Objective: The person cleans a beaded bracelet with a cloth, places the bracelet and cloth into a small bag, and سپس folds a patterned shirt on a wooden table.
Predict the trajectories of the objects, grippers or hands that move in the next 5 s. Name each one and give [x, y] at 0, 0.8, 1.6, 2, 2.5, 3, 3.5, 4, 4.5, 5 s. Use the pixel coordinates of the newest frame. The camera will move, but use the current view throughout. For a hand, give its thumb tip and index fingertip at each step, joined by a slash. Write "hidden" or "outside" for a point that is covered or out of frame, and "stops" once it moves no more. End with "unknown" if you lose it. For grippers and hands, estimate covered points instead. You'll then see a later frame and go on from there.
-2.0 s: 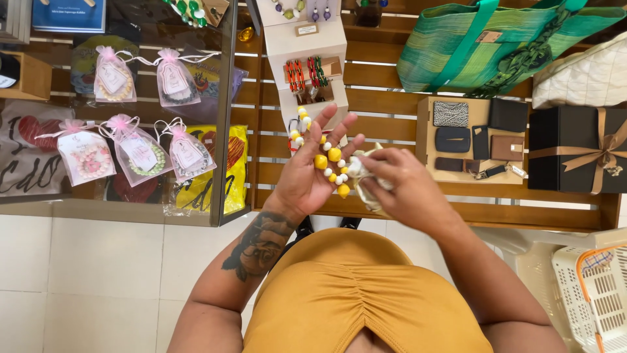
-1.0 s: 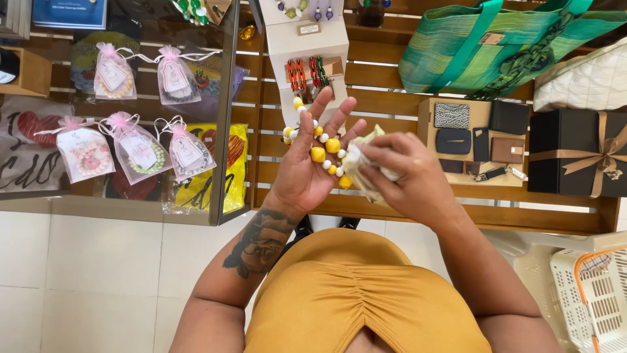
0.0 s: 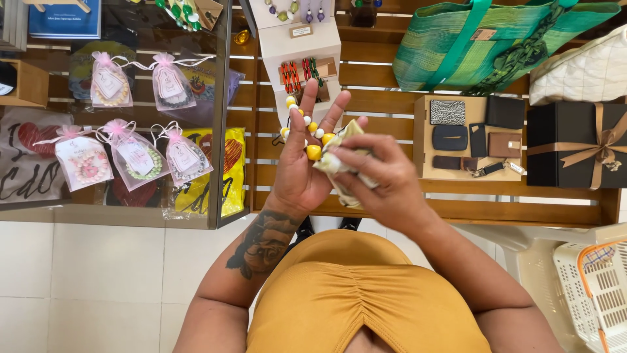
yellow and white beaded necklace: [313, 142] [309, 147] [305, 142] [302, 142] [337, 185] [355, 178] [330, 207] [313, 193] [310, 185] [365, 91]
cream and yellow patterned cloth: [345, 165] [351, 194] [349, 204] [355, 201] [386, 202] [391, 188] [373, 226] [354, 228] [346, 216] [386, 137]
left hand: [289, 111]/[315, 82] [277, 116]/[298, 85] [271, 112]/[292, 86] [267, 111]/[288, 84] [350, 157]/[366, 181] [358, 211]/[354, 222] [321, 188]/[359, 167] [321, 141]/[338, 134] [316, 126]/[330, 125] [374, 82]/[383, 68]
right hand: [338, 178]/[333, 154] [345, 166]/[345, 162] [338, 174]/[332, 169] [352, 169]/[339, 157] [378, 151]/[360, 177] [374, 166]/[348, 158] [342, 214]/[331, 222] [322, 212]/[315, 212] [319, 198]/[312, 198] [372, 114]/[364, 108]

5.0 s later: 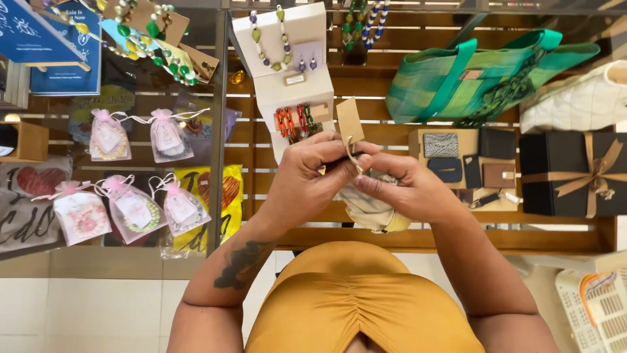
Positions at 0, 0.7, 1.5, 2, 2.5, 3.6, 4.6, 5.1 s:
yellow and white beaded necklace: [353, 165] [359, 70] [350, 0] outside outside outside [336, 8] [336, 8]
cream and yellow patterned cloth: [374, 204] [414, 41] outside outside outside outside [368, 114] [370, 134]
left hand: [360, 165]/[369, 152] outside outside unknown
right hand: [361, 182]/[353, 174] [407, 11]/[402, 8] outside outside outside outside [373, 114]/[370, 90] [378, 139]/[376, 135]

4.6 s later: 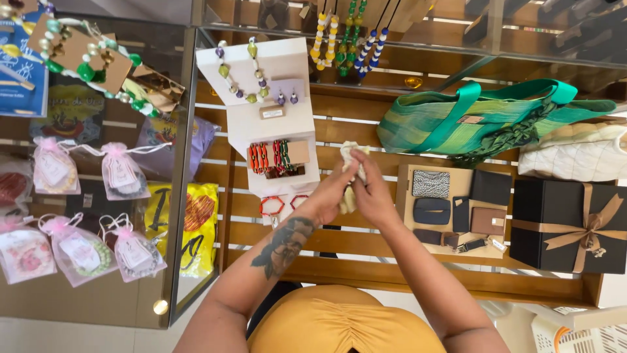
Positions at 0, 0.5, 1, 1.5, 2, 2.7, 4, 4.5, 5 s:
cream and yellow patterned cloth: [351, 175] [351, 197] [339, 264] [313, 252] [332, 182] [327, 175] [257, 211] [238, 190] [241, 170]
left hand: [354, 163]/[360, 157] [342, 190]/[341, 176] [332, 266]/[334, 235] [303, 260]/[314, 253] [280, 195]/[273, 180] [284, 201]/[275, 181] [246, 193]/[253, 187] [242, 190]/[244, 180] [226, 179]/[238, 173]
right hand: [355, 176]/[353, 151] [359, 207]/[357, 200] [342, 257]/[341, 240] [322, 262]/[327, 240] [339, 193]/[332, 171] [336, 188]/[325, 176] [272, 221]/[255, 205] [254, 219]/[243, 198] [247, 195]/[246, 173]

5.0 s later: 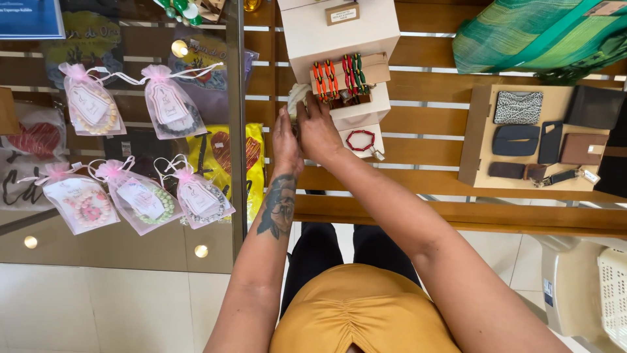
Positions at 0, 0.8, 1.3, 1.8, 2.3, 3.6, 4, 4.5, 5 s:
cream and yellow patterned cloth: [297, 100] [387, 124] [395, 130] [401, 131] [414, 80] [371, 58] [378, 55] [379, 63] [325, 70]
left hand: [281, 110]/[289, 105] [361, 121]/[360, 112] [371, 112]/[366, 97] [371, 109]/[365, 97] [374, 105]/[370, 95] [306, 90]/[305, 84] stops
right hand: [304, 129]/[302, 103] [397, 108]/[399, 103] [395, 113]/[394, 77] [396, 112]/[391, 81] [417, 75]/[425, 59] [355, 85]/[356, 70] [362, 78]/[365, 63] [403, 72]/[398, 52] [333, 71]/[331, 58]

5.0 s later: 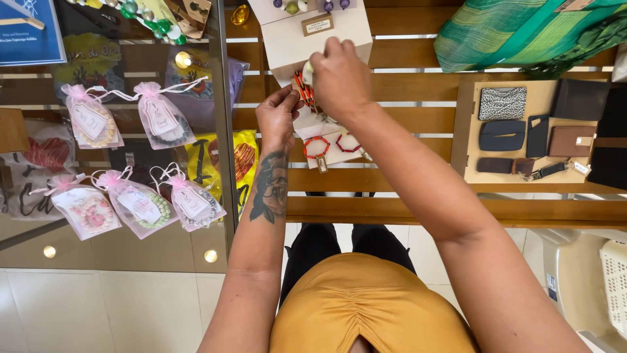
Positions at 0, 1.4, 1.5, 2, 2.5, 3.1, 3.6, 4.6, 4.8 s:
cream and yellow patterned cloth: [310, 73] [370, 85] [382, 106] [381, 134] [361, 114] [308, 143] [286, 113] [303, 151] [344, 155]
left hand: [296, 92]/[295, 87] [295, 90]/[294, 86] [296, 91]/[295, 87] [294, 90]/[292, 86] [293, 127]/[284, 116] [295, 135]/[298, 134] [294, 115]/[286, 102] [304, 141]/[297, 135] [336, 150]/[333, 142]
right hand: [317, 73]/[314, 61] [369, 96]/[365, 76] [379, 104]/[373, 89] [384, 118]/[384, 102] [362, 130]/[361, 108] [313, 146]/[314, 128] [321, 165]/[319, 159] [339, 167]/[338, 152] [344, 162]/[347, 138]

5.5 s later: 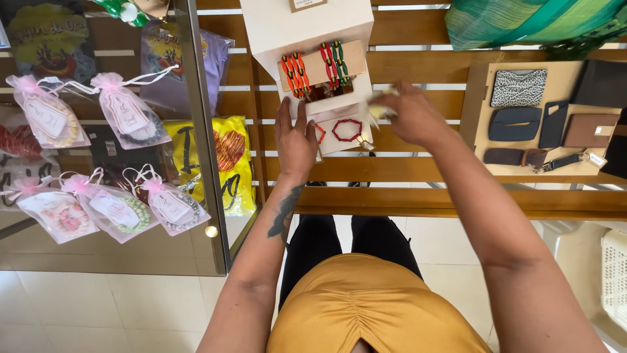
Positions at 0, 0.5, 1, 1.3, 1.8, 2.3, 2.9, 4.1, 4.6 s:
cream and yellow patterned cloth: [379, 108] [377, 107] [365, 158] [289, 163] [263, 117] [257, 82] [255, 196] [230, 229] [222, 261]
left hand: [312, 123]/[303, 102] [311, 121]/[305, 99] [344, 167]/[330, 145] [279, 175]/[301, 165] [284, 202]/[290, 192] [289, 200]/[292, 190] [303, 259]/[306, 256] [253, 261]/[243, 241] [229, 287]/[220, 269]
right hand: [394, 118]/[372, 98] [385, 124]/[372, 96] [369, 164]/[367, 149] [292, 173]/[289, 146] [268, 127]/[275, 103] [248, 70]/[259, 46] [255, 198]/[256, 173] [251, 256]/[246, 234] [243, 273]/[230, 265]

